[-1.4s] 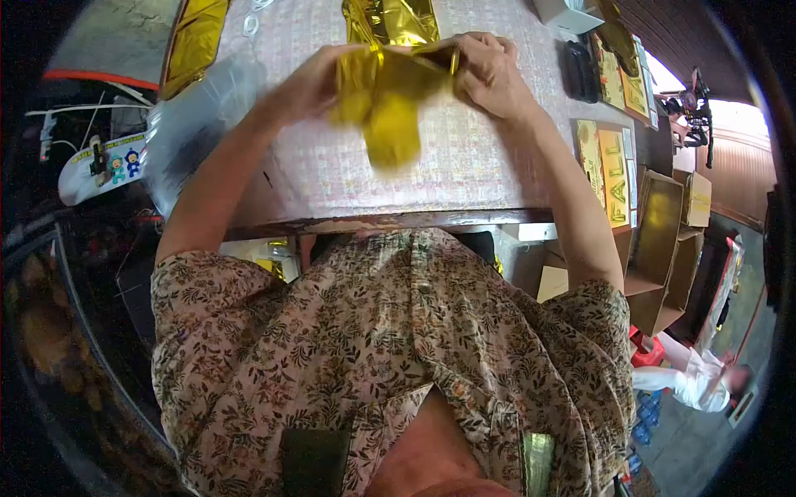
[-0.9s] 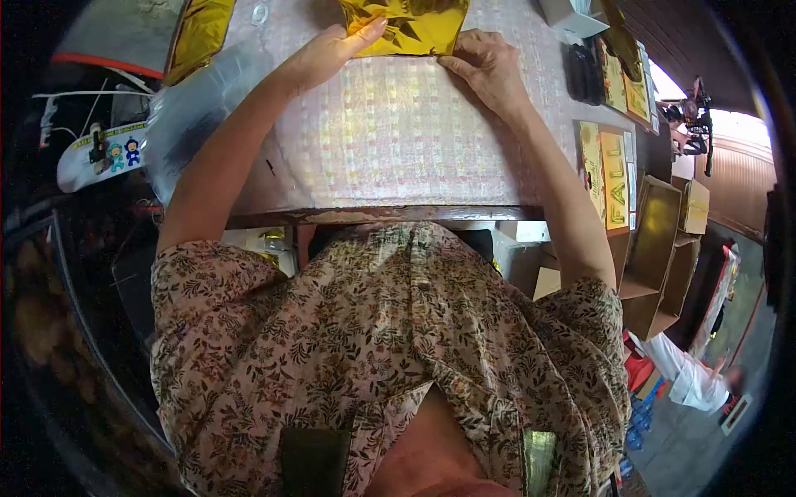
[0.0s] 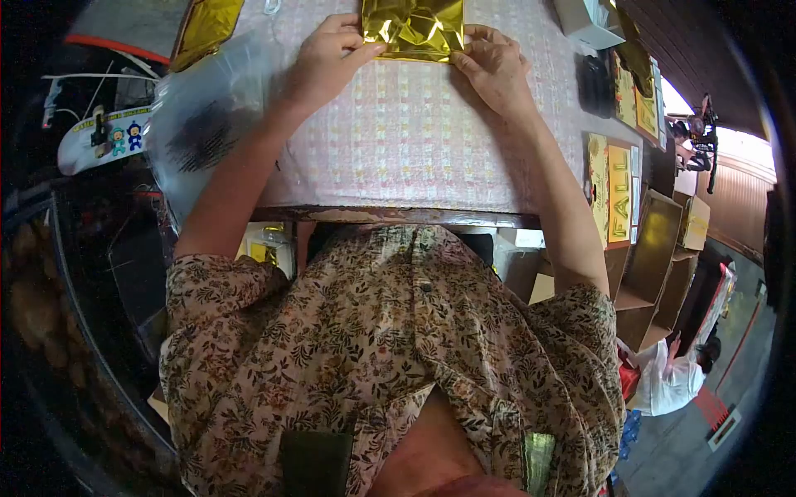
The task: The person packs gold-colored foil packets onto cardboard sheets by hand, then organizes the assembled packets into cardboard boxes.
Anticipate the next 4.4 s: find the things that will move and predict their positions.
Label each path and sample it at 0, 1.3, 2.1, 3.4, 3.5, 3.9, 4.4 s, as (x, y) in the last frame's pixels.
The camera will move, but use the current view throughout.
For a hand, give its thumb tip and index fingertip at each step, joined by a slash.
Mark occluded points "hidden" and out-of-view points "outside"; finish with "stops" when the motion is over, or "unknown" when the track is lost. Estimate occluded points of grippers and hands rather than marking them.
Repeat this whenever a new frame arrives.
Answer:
gold foil balloon: (413, 29) (411, 11) (400, 11) (401, 18) (401, 17) (401, 23) (411, 27)
left hand: (380, 51)/(363, 52) (375, 54)/(362, 54) (375, 52)/(362, 53) (373, 62)/(379, 3) (379, 51)/outside (372, 70)/outside unknown
right hand: (454, 55)/(455, 54) outside/(449, 0) (404, 11)/outside (403, 21)/outside (402, 23)/outside (409, 19)/outside (447, 60)/(450, 6)

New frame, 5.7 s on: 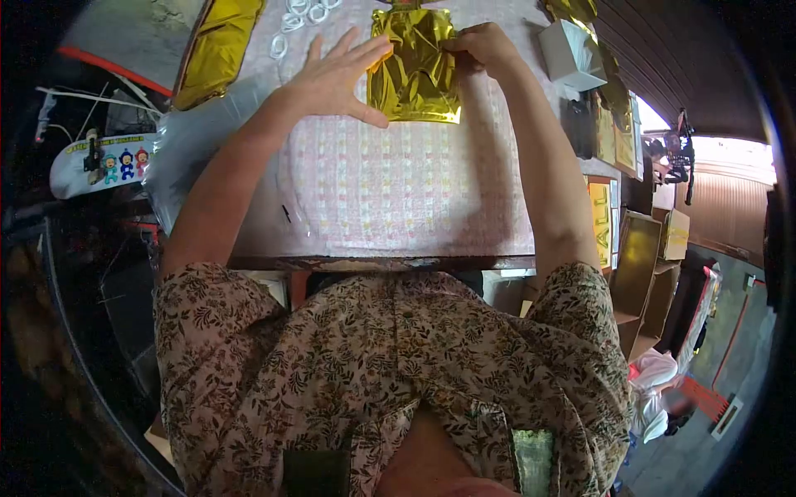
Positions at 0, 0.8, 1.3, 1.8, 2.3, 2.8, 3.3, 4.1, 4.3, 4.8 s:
gold foil balloon: (414, 67) (426, 144) (427, 144) (427, 146) (423, 144) (423, 144) (423, 139) (423, 133) (423, 134) (425, 148)
left hand: (376, 125)/(386, 46) (393, 97)/(418, 73) (441, 111)/(467, 99) (436, 114)/(461, 102) (434, 109)/(458, 98) (424, 89)/(440, 72) (388, 67)/(401, 55) (375, 61)/(372, 60) (372, 62)/(370, 62) (432, 103)/(457, 72)
right hand: (441, 40)/(449, 47) (466, 166)/(460, 153) (470, 167)/(466, 154) (474, 135)/(470, 118) (468, 137)/(463, 120) stops

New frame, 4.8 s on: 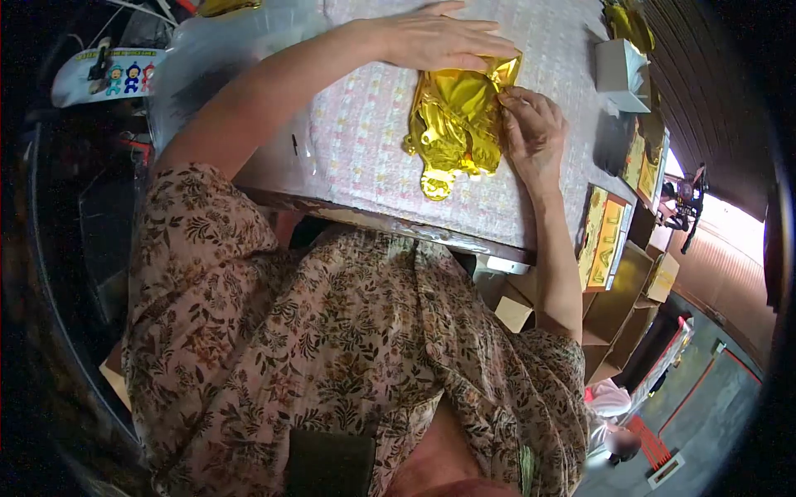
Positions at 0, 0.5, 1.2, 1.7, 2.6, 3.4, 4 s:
gold foil balloon: (463, 114) (460, 113) (463, 108) (467, 112) (466, 101) (473, 73) (471, 76)
left hand: (486, 70)/(517, 49) (465, 99)/(501, 64) (438, 65)/(470, 43) (418, 106)/(448, 103) (417, 93)/(440, 79) (431, 94)/(412, 88) (432, 91)/(411, 88)
right hand: (509, 114)/(504, 98) (513, 119)/(508, 102) (515, 131)/(508, 120) (522, 133)/(508, 117) (516, 134)/(505, 117) (509, 118)/(511, 123) (507, 114)/(519, 112)

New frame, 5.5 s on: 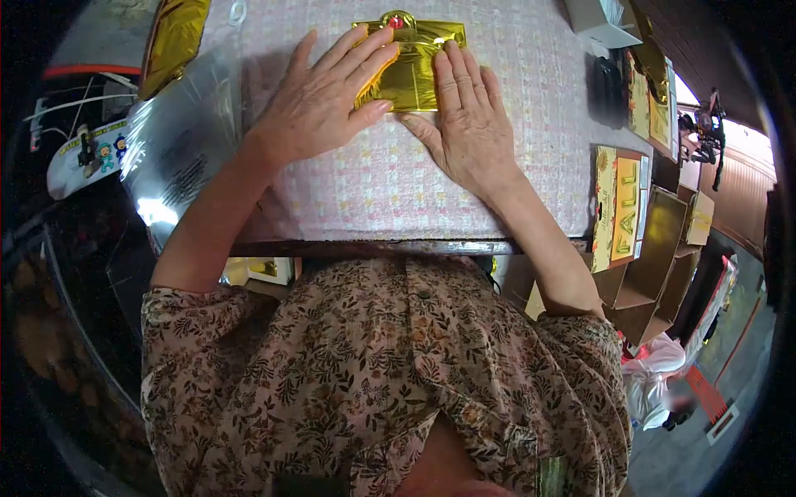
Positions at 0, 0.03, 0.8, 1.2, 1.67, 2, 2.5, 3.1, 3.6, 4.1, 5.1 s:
gold foil balloon: (410, 67) (410, 67) (425, 66) (424, 65) (424, 66) (424, 65) (412, 61) (406, 61) (405, 63) (413, 56) (443, 182)
right hand: (405, 118)/(446, 54) (407, 118)/(447, 54) (401, 157)/(441, 87) stops

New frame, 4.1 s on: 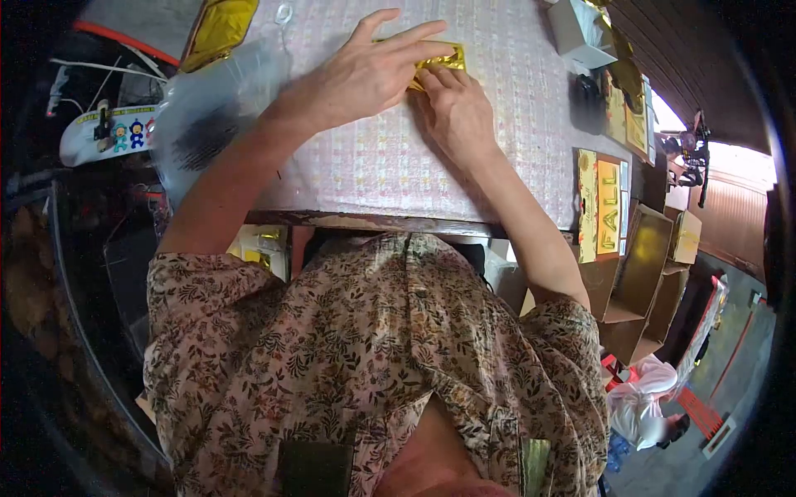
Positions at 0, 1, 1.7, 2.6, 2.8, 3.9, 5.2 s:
gold foil balloon: (429, 62) (450, 150) (505, 140) (511, 188) (485, 163) (661, 277) (457, 109)
printed cardboard sheet with gray back: (602, 205) (602, 205) (602, 205) (602, 205) (602, 205) (602, 205) (422, 101)
left hand: (401, 78)/(409, 73) (436, 133)/(441, 119) (433, 83)/(488, 105) (485, 186)/(486, 165) (453, 128)/(459, 96) (621, 150)/(623, 137) (380, 39)/(377, 37)
right hand: (412, 95)/(423, 67) (515, 127)/(506, 118) (539, 174)/(531, 159) (547, 199)/(515, 166) (534, 182)/(523, 169) (660, 297)/(664, 280) (509, 120)/(498, 122)

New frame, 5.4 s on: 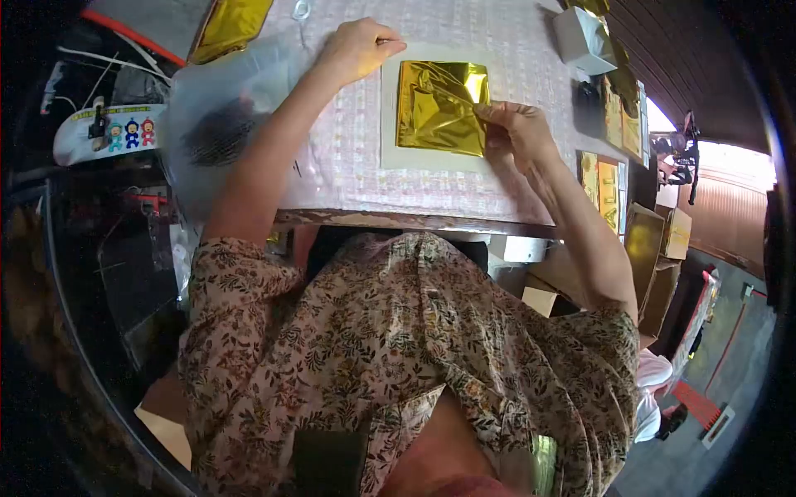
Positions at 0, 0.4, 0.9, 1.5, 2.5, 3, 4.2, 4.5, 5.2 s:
gold foil balloon: (443, 107) (442, 106) (444, 105) (438, 106) (441, 108) (439, 106) (445, 108) (446, 109) (441, 131)
printed cardboard sheet with gray back: (438, 106) (436, 110) (436, 110) (436, 110) (436, 110) (436, 110) (436, 110) (435, 109) (432, 121)
left hand: (401, 48)/(394, 43) (431, 65)/(433, 32) (455, 130)/(465, 81) (404, 107)/(422, 63) (459, 123)/(479, 84) (461, 128)/(480, 87) (403, 88)/(385, 53) (426, 156)/(419, 86) (441, 198)/(444, 184)
right hand: (479, 105)/(479, 113) (476, 103)/(477, 111) (488, 109)/(492, 85) unknown

